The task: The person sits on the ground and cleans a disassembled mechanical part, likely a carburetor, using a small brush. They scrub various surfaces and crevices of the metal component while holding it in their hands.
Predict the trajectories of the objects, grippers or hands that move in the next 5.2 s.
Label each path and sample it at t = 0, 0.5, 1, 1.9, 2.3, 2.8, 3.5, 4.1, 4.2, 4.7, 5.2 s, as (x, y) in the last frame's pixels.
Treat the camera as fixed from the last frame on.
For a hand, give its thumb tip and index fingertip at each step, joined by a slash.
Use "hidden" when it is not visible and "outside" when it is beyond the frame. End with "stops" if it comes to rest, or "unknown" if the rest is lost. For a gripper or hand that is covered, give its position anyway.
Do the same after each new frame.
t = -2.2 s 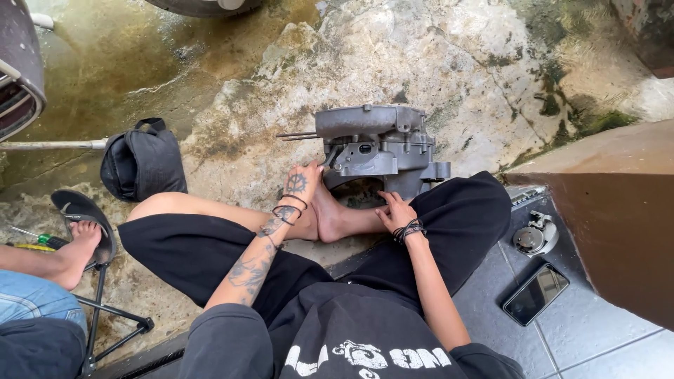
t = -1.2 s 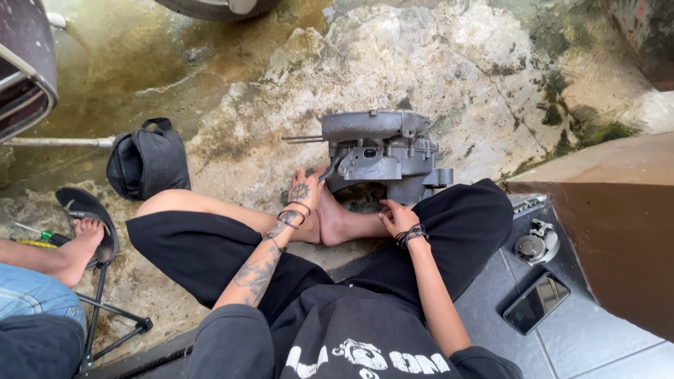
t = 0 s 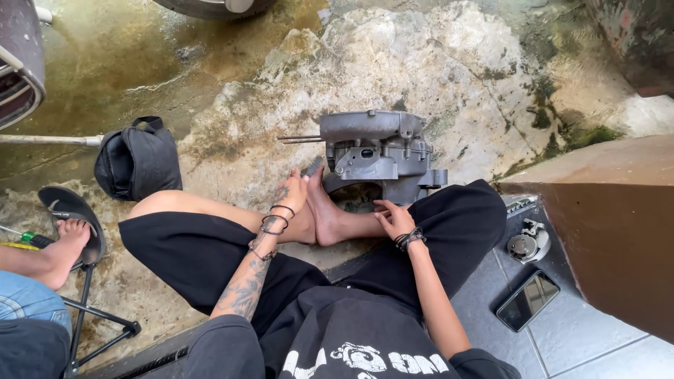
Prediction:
small black cleaning brush: (312, 168) (369, 192) (395, 184) (396, 170) (400, 163) (401, 165) (411, 174) (517, 236) (558, 242) (555, 253) (544, 145)
small domed silver metal part: (528, 242) (528, 242) (528, 242) (528, 242) (528, 242) (528, 242) (528, 242) (528, 242) (530, 238) (524, 237) (484, 133)
left hand: (307, 176)/(297, 169) (369, 180)/(365, 198) (320, 120)/(320, 134) (351, 98)/(354, 109) (351, 100)/(357, 113) (354, 99)/(358, 113) (355, 99)/(358, 112) (354, 99)/(354, 112) (354, 97)/(354, 110) (370, 87)/(375, 85) (494, 157)/(489, 106)
right hand: (377, 213)/(374, 200) (373, 184)/(371, 180) (401, 192)/(405, 178) (402, 175)/(396, 158) (406, 168)/(400, 152) (408, 176)/(404, 160) (415, 175)/(412, 161) (501, 219)/(514, 222) (522, 233)/(550, 245) (520, 234)/(541, 247) (467, 144)/(528, 131)

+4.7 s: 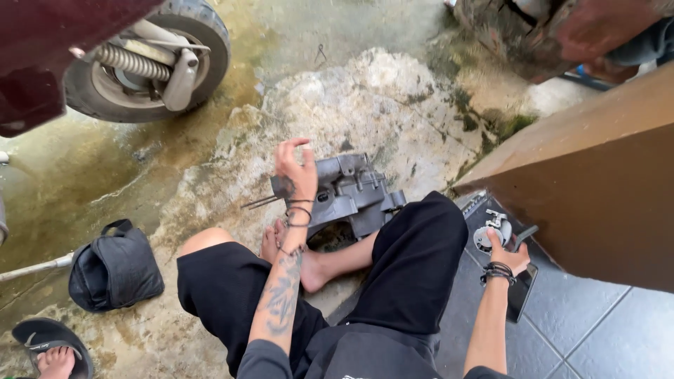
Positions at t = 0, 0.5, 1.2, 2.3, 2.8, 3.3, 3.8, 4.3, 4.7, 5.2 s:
small black cleaning brush: (522, 238) (441, 161) (360, 248) (333, 236) (347, 231) (360, 227) (373, 223) (372, 216) (370, 214) (373, 210)
small domed silver metal part: (492, 232) (395, 164) (243, 194) (317, 163) (319, 168) (326, 166) (332, 176) (331, 173) (326, 175) (320, 180)
left hand: (307, 146)/(310, 144) (408, 181)/(395, 141) (209, 169)/(287, 151) (295, 146)/(327, 141) (300, 144)/(329, 139) (308, 148)/(330, 145) (312, 160)/(340, 152) (310, 156)/(341, 147) (301, 153)/(338, 148) (315, 168)/(341, 169)
right hand: (486, 230)/(510, 236) (386, 175)/(426, 153) (367, 254)/(365, 240) (354, 261)/(337, 238) unknown

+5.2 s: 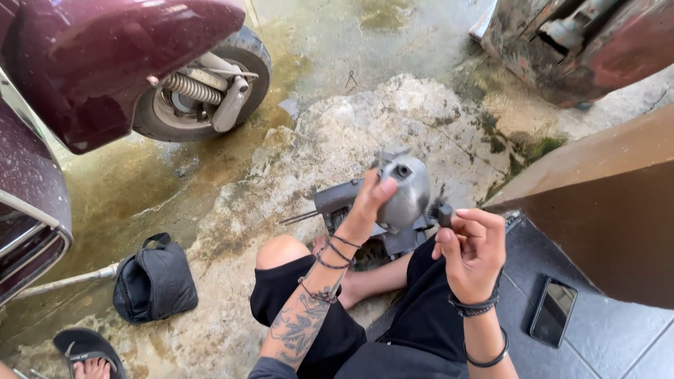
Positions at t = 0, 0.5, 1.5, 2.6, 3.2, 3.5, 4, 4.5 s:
small black cleaning brush: (444, 219) (441, 226) (427, 236) (421, 239) (425, 235) (439, 226) (458, 218) (443, 232)
small domed silver metal part: (402, 189) (414, 196) (403, 188) (403, 193) (405, 191) (410, 200) stops
left hand: (399, 178)/(417, 180) (416, 187)/(429, 184) (398, 190)/(426, 157) (407, 187)/(421, 172) (411, 186)/(423, 167) (427, 194)/(436, 177) (424, 184)/(430, 186) (428, 184)/(431, 190)
right hand: (445, 230)/(462, 211) (446, 238)/(457, 214) (433, 249)/(446, 225) (424, 251)/(439, 228) (426, 245)/(440, 223) (438, 239)/(456, 215) (446, 221)/(456, 212) (422, 240)/(441, 227)

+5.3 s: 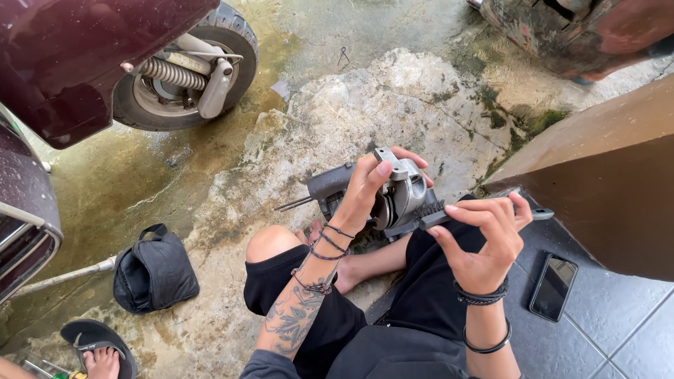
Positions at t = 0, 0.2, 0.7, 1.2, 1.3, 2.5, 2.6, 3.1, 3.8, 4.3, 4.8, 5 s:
small black cleaning brush: (453, 216) (440, 226) (453, 216) (429, 218) (429, 214) (450, 225) (451, 224) (493, 276) (595, 309) (566, 231) (486, 169) (499, 145)
small domed silver metal part: (400, 189) (403, 191) (403, 195) (412, 188) (411, 182) (400, 192) (403, 196) (470, 225) (576, 249) (485, 186) (410, 170) (411, 164)
left hand: (402, 165)/(427, 177) (409, 169)/(426, 180) (414, 175)/(429, 172) (432, 190)/(426, 160) (430, 186)/(419, 152) (402, 163)/(411, 164) (414, 174)/(415, 169) (307, 270)/(299, 250) (250, 223)/(241, 228) (394, 233)/(401, 181) (406, 195)/(400, 132) (404, 192)/(393, 134)
right hand: (423, 228)/(445, 214) (412, 237)/(432, 222) (430, 228)/(450, 213) (419, 218)/(436, 216) (417, 214)/(433, 216) (410, 216)/(420, 185) (408, 217)/(422, 185) (493, 237)/(485, 236) (614, 276)/(608, 292) (525, 204)/(517, 183) (433, 178)/(430, 145) (453, 186)/(468, 116)

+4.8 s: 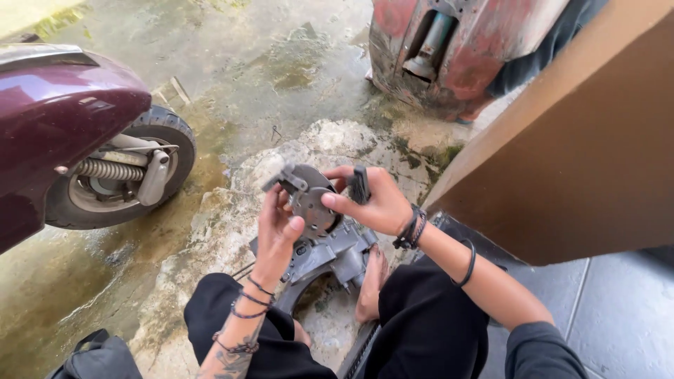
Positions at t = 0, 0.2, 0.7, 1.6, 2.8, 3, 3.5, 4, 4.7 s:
small black cleaning brush: (360, 186) (363, 168) (383, 165) (387, 171) (374, 189) (369, 198) stops
small domed silver metal part: (306, 199) (313, 196) (318, 203) (335, 201) (319, 205) (316, 210) stops
left hand: (304, 217)/(297, 174) (309, 218)/(297, 178) (306, 209)/(331, 176) (337, 228)/(326, 167) (327, 239)/(315, 177) (319, 242)/(315, 179) (322, 239)/(319, 181) (330, 235)/(321, 180) (337, 244)/(334, 192)
right hand: (323, 201)/(318, 178) (339, 203)/(339, 152) (393, 159)/(384, 162) (368, 200)/(375, 181) (339, 232)/(349, 207) (335, 242)/(345, 215) (337, 240)/(347, 215) (338, 243)/(348, 215) (339, 249)/(350, 221)

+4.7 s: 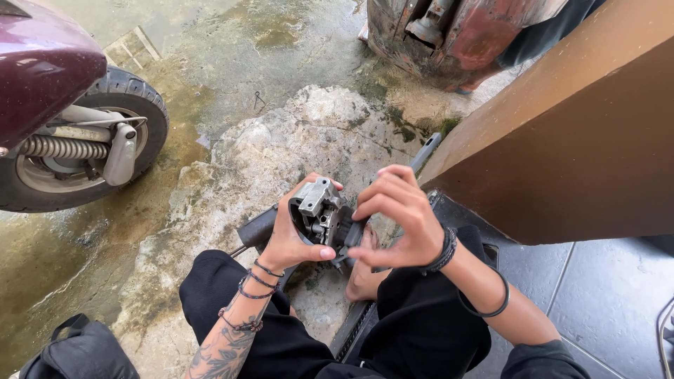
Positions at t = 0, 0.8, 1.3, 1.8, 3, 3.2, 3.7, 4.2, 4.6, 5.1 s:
small black cleaning brush: (379, 203) (373, 216) (374, 214) (376, 204) (290, 198) (290, 197) (310, 211) (321, 192) (328, 191) (332, 205)
small domed silver metal part: (318, 214) (315, 220) (313, 219) (311, 216) (240, 213) (258, 208) (268, 200) (277, 200) (286, 197) (284, 202)
left hand: (340, 253)/(334, 189) (335, 254)/(331, 190) (335, 252)/(328, 190) (332, 247)/(325, 189) (247, 218)/(245, 174) (256, 206)/(246, 174) (254, 194)/(260, 182) (273, 177)/(284, 184) (287, 190)/(287, 172) (280, 188)/(286, 198)
right hand: (342, 259)/(354, 226) (340, 268)/(351, 236) (338, 272)/(347, 238) (336, 256)/(348, 224) (306, 200)/(299, 199) (303, 199)/(297, 197) (295, 214)/(297, 203) (305, 197)/(312, 191) (316, 196)/(321, 189) (312, 212)/(318, 204)

